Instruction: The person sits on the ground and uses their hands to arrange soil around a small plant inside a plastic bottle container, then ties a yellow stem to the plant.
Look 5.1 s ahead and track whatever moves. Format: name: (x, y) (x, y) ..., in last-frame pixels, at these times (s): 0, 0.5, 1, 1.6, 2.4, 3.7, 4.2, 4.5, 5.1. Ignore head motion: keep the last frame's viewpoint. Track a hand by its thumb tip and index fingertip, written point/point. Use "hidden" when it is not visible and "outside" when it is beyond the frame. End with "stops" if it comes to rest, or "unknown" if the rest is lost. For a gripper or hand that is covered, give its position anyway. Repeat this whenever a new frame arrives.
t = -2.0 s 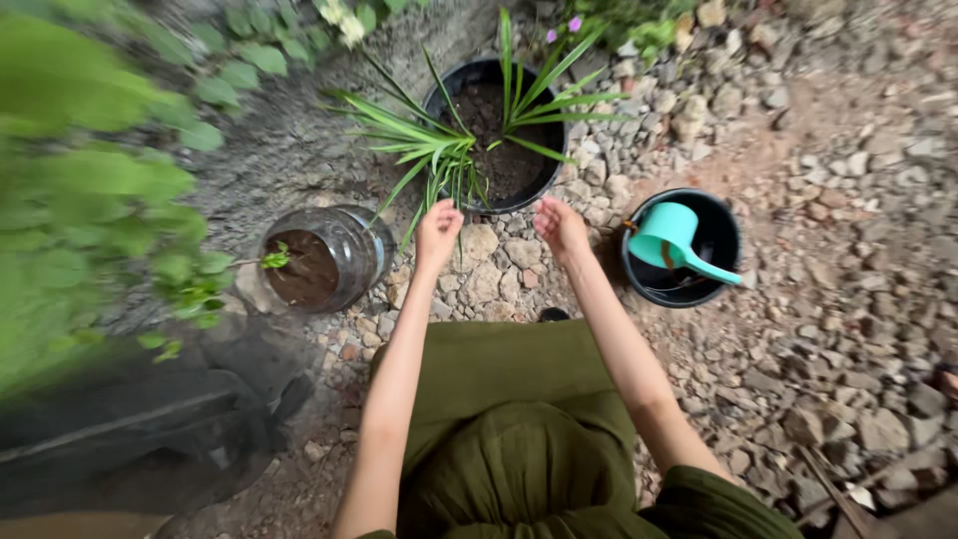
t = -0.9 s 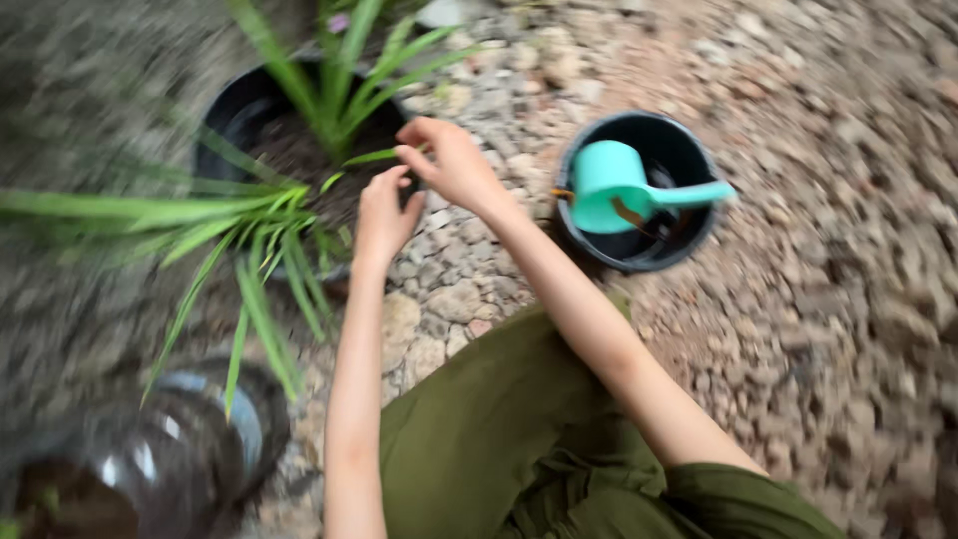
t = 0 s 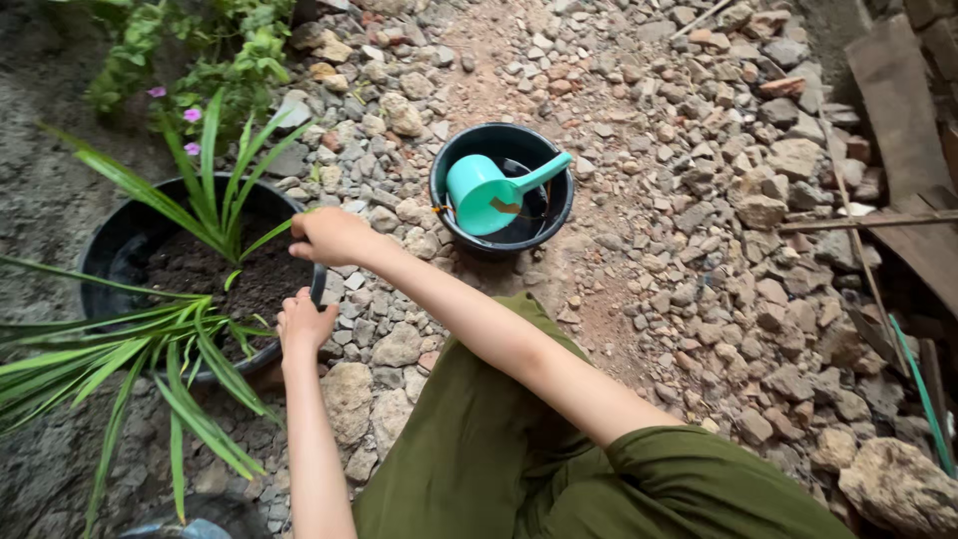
left hand: (337, 306)/(304, 288) (324, 314)/(298, 300) (328, 329)/(281, 305) (321, 430)/(314, 393) (285, 496)/(265, 470) (302, 325)/(285, 327) (304, 327)/(283, 329) (266, 368)/(242, 369) (237, 254)/(175, 231)
right hand: (295, 254)/(303, 238) (309, 278)/(316, 269) (341, 279)/(342, 277) (368, 290)/(365, 289) (307, 383)/(303, 376) (280, 309)/(281, 301) (280, 310)/(293, 301) (245, 343)/(260, 332) (194, 189)/(190, 141)

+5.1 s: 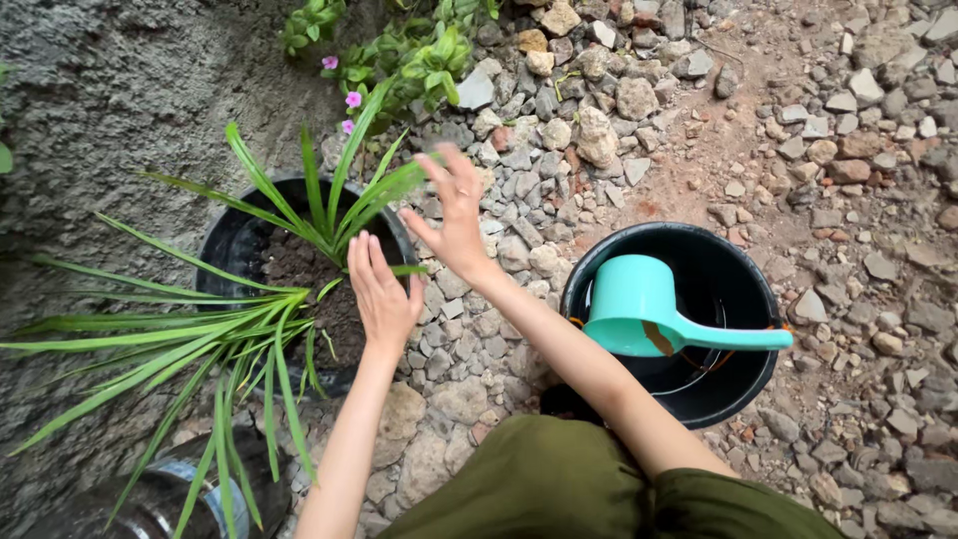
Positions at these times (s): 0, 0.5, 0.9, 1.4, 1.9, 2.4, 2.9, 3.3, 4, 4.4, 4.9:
long thin yellow stem: hidden hidden hidden hidden hidden (582, 135) (689, 126) (622, 128) (360, 174) (257, 292) (182, 435)
left hand: (413, 270)/(374, 238) (456, 228)/(444, 199) (462, 211)/(438, 165) (468, 213)/(442, 173) (466, 208)/(442, 163) (490, 203)/(479, 154) (602, 164)/(616, 140) (516, 190)/(527, 184) (294, 290)/(301, 290) (220, 440)/(228, 435) outside
right hand: (408, 208)/(428, 164) (457, 188)/(458, 190) (422, 154)/(415, 139) (411, 151)/(412, 150) (504, 144)/(491, 138) (609, 137)/(615, 135) (723, 113)/(746, 116) (635, 125)/(663, 115) (361, 168)/(386, 155) (254, 286)/(246, 273) (213, 395)/(190, 394)

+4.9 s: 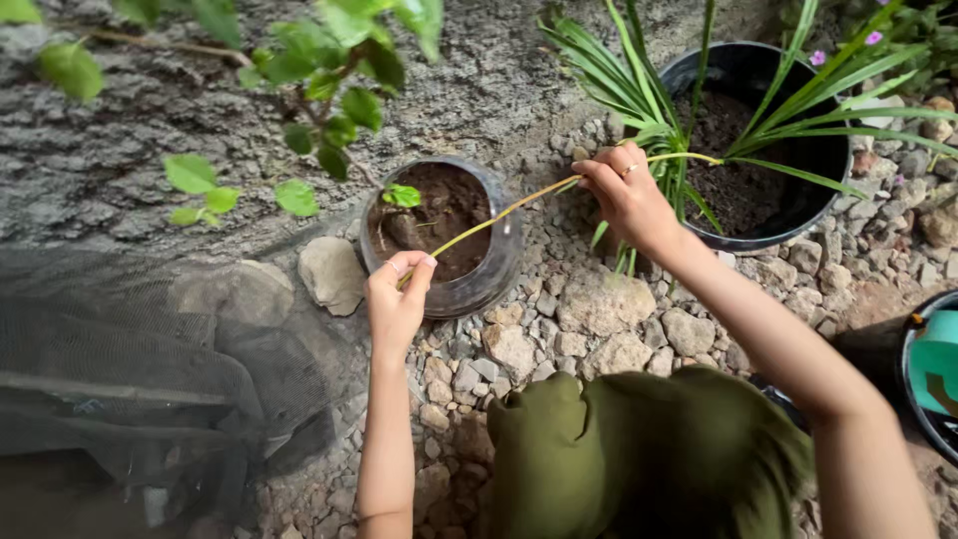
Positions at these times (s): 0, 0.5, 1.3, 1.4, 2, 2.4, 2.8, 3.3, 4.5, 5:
long thin yellow stem: (539, 195) (510, 193) (501, 185) (493, 176) (600, 100) (583, 72) (511, 79) (472, 98) (517, 114) (580, 120)
left hand: (429, 261)/(433, 264) (407, 275)/(406, 273) (400, 295)/(393, 283) (389, 285)/(369, 263) (426, 225)/(390, 206) (416, 235)/(388, 223) (406, 250)/(380, 242) (413, 246)/(377, 237) (488, 228)/(492, 218) (432, 234)/(416, 226)
right hand: (581, 183)/(578, 168) (549, 176)/(554, 168) (563, 146)/(559, 138) (571, 137)/(568, 133) (586, 93)/(575, 94) (542, 81)/(530, 136) (478, 105)/(483, 144) (456, 137)/(476, 180) (482, 179)/(485, 202) (500, 171)/(498, 172)

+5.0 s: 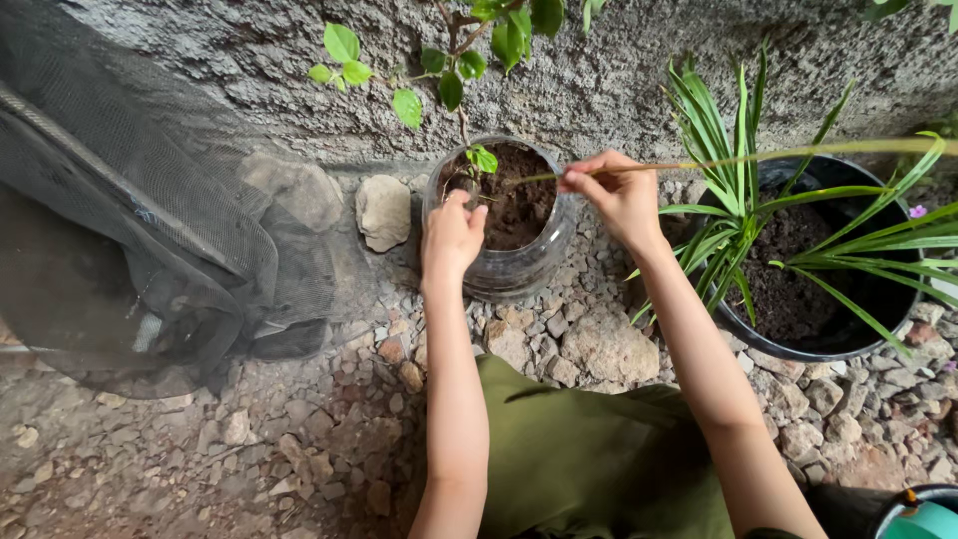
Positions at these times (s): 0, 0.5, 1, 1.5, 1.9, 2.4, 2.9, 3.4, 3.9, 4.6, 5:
long thin yellow stem: (666, 165) (637, 131) (534, 129) (662, 218) (450, 178) (427, 199) (430, 184) (411, 184) (367, 197) (365, 180) (420, 207)
left hand: (482, 205)/(471, 193) (479, 205)/(465, 194) (491, 221)/(499, 147) (611, 231)/(643, 213) (477, 194)/(491, 192) (444, 200)/(459, 195) (458, 183)/(472, 184) (445, 180)/(458, 182) (382, 193)/(394, 194) (385, 179)/(399, 179) (430, 196)/(444, 195)
right hand: (572, 177)/(569, 177) (568, 167)/(576, 172) (511, 221)/(517, 214) (535, 224)/(535, 236) (485, 238)/(482, 233) (491, 209)/(486, 200) (491, 204)/(491, 200) (513, 197)/(509, 191) (470, 238)/(479, 233) (484, 221)/(477, 209) (467, 199)/(471, 194)

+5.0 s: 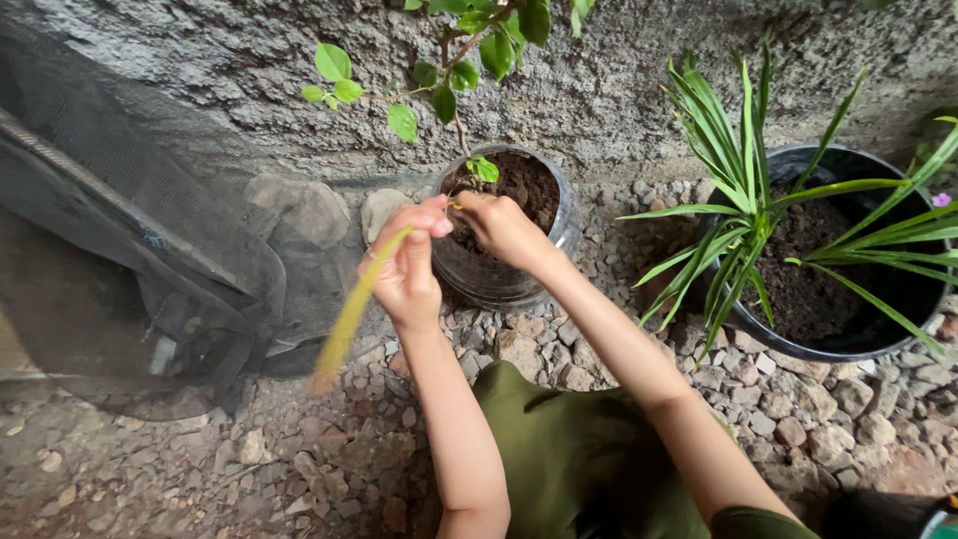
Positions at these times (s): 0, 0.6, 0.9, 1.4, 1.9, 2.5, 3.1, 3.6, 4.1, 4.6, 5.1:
long thin yellow stem: (407, 231) (353, 197) (365, 213) (400, 179) (394, 197) (368, 205) (455, 164) (385, 200) (460, 163) (372, 214) (434, 187)
left hand: (411, 225)/(426, 221) (376, 206)/(387, 199) (381, 211)/(391, 209) (420, 187)/(436, 189) (414, 196)/(430, 192) (387, 207)/(404, 201) (473, 189)/(487, 186) (407, 200)/(419, 193) (466, 190)/(480, 186) (373, 215)/(388, 206) (439, 189)/(448, 183)
right hand: (458, 215)/(462, 209) (466, 244)/(465, 240) (504, 207)/(502, 206) (488, 223)/(487, 220) (503, 190)/(507, 186) (495, 223)/(485, 215) (500, 209)/(509, 210) (489, 194)/(493, 188) (486, 208)/(481, 205) (497, 192)/(499, 181) (505, 196)/(497, 193)

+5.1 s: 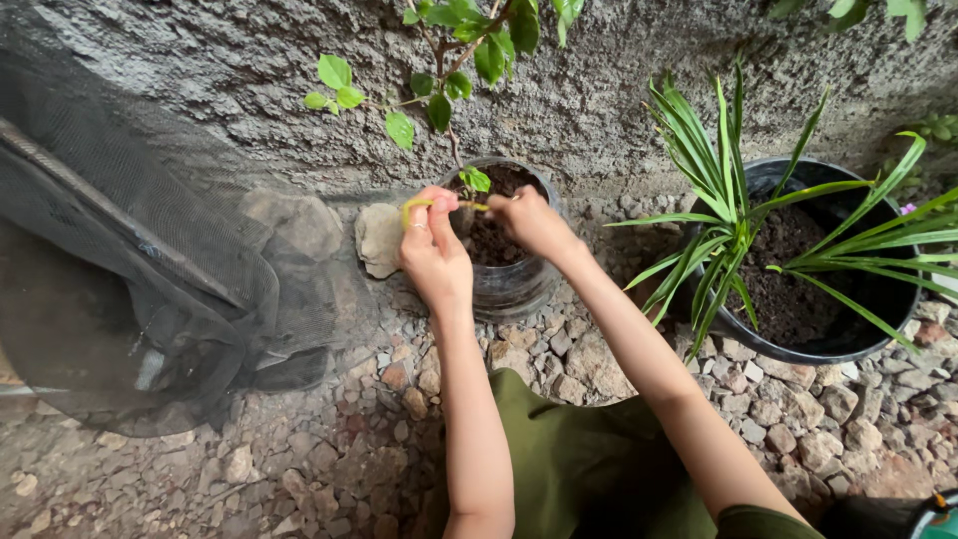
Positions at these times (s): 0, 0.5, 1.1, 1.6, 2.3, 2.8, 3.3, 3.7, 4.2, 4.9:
long thin yellow stem: (431, 202) (390, 216) (365, 222) (389, 215) (568, 214) (601, 221) (596, 185) (580, 196) (511, 167) (567, 207)
left hand: (436, 201)/(445, 196) (399, 210)/(412, 203) (380, 218)/(398, 218) (405, 210)/(417, 207) (519, 225)/(538, 205) (579, 227)/(592, 212) (560, 217)/(576, 191) (550, 217)/(567, 196) (512, 199)/(508, 184) (557, 215)/(567, 197)
right hand: (499, 211)/(492, 209) (510, 185)/(499, 178) (479, 232)/(476, 229) (510, 210)/(501, 212) (457, 236)/(454, 231) (465, 225)/(454, 215) (542, 209)/(519, 208) (484, 224)/(470, 212) (490, 235)/(488, 222) (468, 222)/(471, 224)

